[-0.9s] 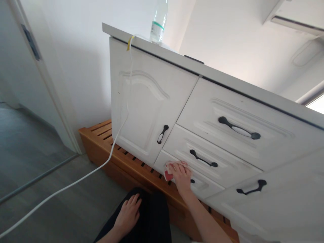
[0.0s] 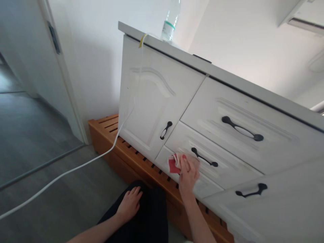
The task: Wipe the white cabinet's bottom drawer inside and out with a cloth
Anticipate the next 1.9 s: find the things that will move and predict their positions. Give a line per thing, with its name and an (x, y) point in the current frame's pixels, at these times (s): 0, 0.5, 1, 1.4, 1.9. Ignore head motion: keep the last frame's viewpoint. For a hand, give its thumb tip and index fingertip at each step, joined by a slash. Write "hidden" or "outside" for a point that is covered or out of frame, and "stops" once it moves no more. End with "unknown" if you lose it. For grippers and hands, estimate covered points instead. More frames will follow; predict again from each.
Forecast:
red and white cloth: (178, 163) (160, 167) (165, 167) (161, 153) (164, 171)
right hand: (185, 169)/(182, 159) (161, 168)/(154, 164) (164, 166)/(161, 164) (160, 160)/(155, 152) (165, 174)/(161, 167)

